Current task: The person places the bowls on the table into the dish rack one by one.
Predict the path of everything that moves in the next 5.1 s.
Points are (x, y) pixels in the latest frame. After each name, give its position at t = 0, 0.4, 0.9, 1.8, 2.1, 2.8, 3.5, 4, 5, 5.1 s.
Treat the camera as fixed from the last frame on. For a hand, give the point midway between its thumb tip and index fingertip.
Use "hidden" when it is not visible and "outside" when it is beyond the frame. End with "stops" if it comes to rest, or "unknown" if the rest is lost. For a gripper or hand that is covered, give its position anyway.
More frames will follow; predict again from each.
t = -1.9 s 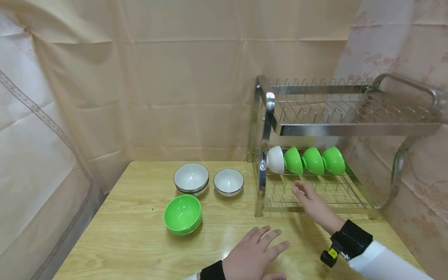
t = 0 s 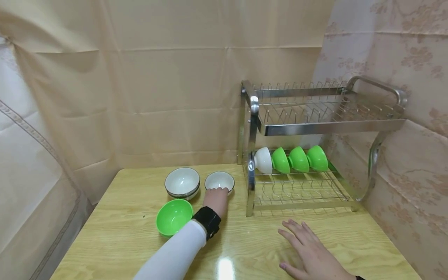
white floral bowl with dark rim: (219, 182) (220, 186) (223, 208) (251, 238) (254, 243) (256, 246) (271, 221) (274, 182) (255, 163) (254, 163)
left hand: (226, 195) (227, 199) (228, 224) (251, 264) (256, 270) (257, 274) (265, 255) (265, 259) (258, 253) (257, 253)
right hand: (279, 247) (278, 248) (274, 251) (266, 262) (270, 267) (271, 272) (281, 232) (282, 187) (261, 166) (260, 165)

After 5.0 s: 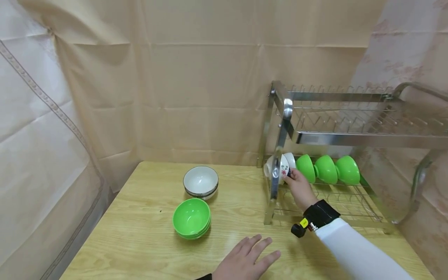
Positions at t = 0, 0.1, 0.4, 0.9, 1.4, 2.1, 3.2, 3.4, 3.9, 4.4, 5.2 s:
right hand: (284, 172) (283, 171) (282, 171) (283, 169) (283, 161) (281, 165) (281, 169) (281, 167) (287, 167) (301, 209) (294, 240)

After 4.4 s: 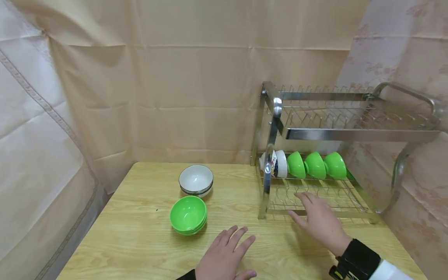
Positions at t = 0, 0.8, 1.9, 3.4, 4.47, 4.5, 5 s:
green plastic bowl: (188, 214) (188, 214) (189, 213) (262, 247) (277, 236) (280, 234) (321, 199)
left hand: (256, 254) (240, 245) (195, 232) (257, 274) (273, 259) (274, 258) (284, 262)
right hand: (292, 202) (286, 231) (287, 235) (271, 267) (280, 258) (282, 254) (328, 208)

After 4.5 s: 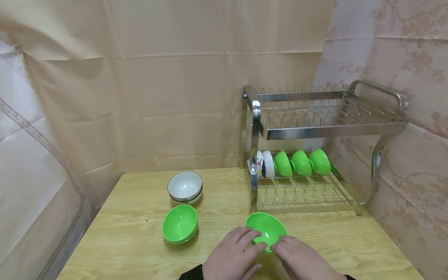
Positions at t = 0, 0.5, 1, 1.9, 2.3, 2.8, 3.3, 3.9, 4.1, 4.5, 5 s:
green plastic bowl: (267, 232) (305, 194) (331, 183) (336, 184) stops
green plastic bowl: (180, 222) (180, 222) (180, 222) (180, 222) (180, 222) (180, 222) (180, 222) (180, 222) (175, 221) (176, 220) (189, 214)
left hand: (264, 256) (273, 259) (285, 266) (302, 267) (296, 261) (272, 251) (257, 246) (191, 228) (189, 240) (188, 239) (198, 235)
right hand: (271, 252) (314, 203) (339, 189) (345, 190) (348, 187) (305, 207) (278, 235) (279, 238) (278, 238) (278, 239) (277, 243)

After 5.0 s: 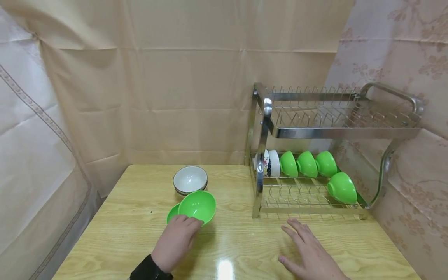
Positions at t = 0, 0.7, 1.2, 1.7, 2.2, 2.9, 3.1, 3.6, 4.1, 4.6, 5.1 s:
green plastic bowl: (197, 208) (261, 250) (265, 246) (282, 220) (320, 185) stops
left hand: (202, 229) (258, 279) (259, 272) (274, 253) (284, 267) (285, 267) (285, 267) (281, 260) unknown
right hand: (281, 242) (264, 274) (267, 276) (289, 234) (328, 193) (330, 192) (330, 193) (333, 193) (292, 221) (281, 241) (281, 241)

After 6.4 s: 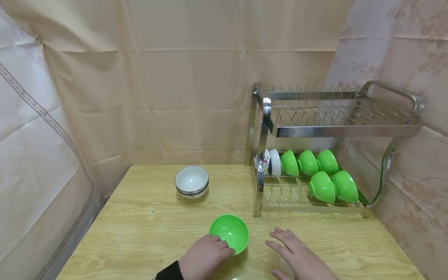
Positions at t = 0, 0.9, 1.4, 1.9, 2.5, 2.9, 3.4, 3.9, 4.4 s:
green plastic bowl: (230, 234) (254, 247) (271, 221) (301, 188) stops
left hand: (229, 256) (254, 276) (266, 251) (278, 259) (278, 263) (276, 262) (273, 258) (269, 254) (254, 240)
right hand: (268, 256) (262, 275) (277, 239) (311, 196) (312, 192) (311, 192) (309, 192) (311, 193) (291, 220)

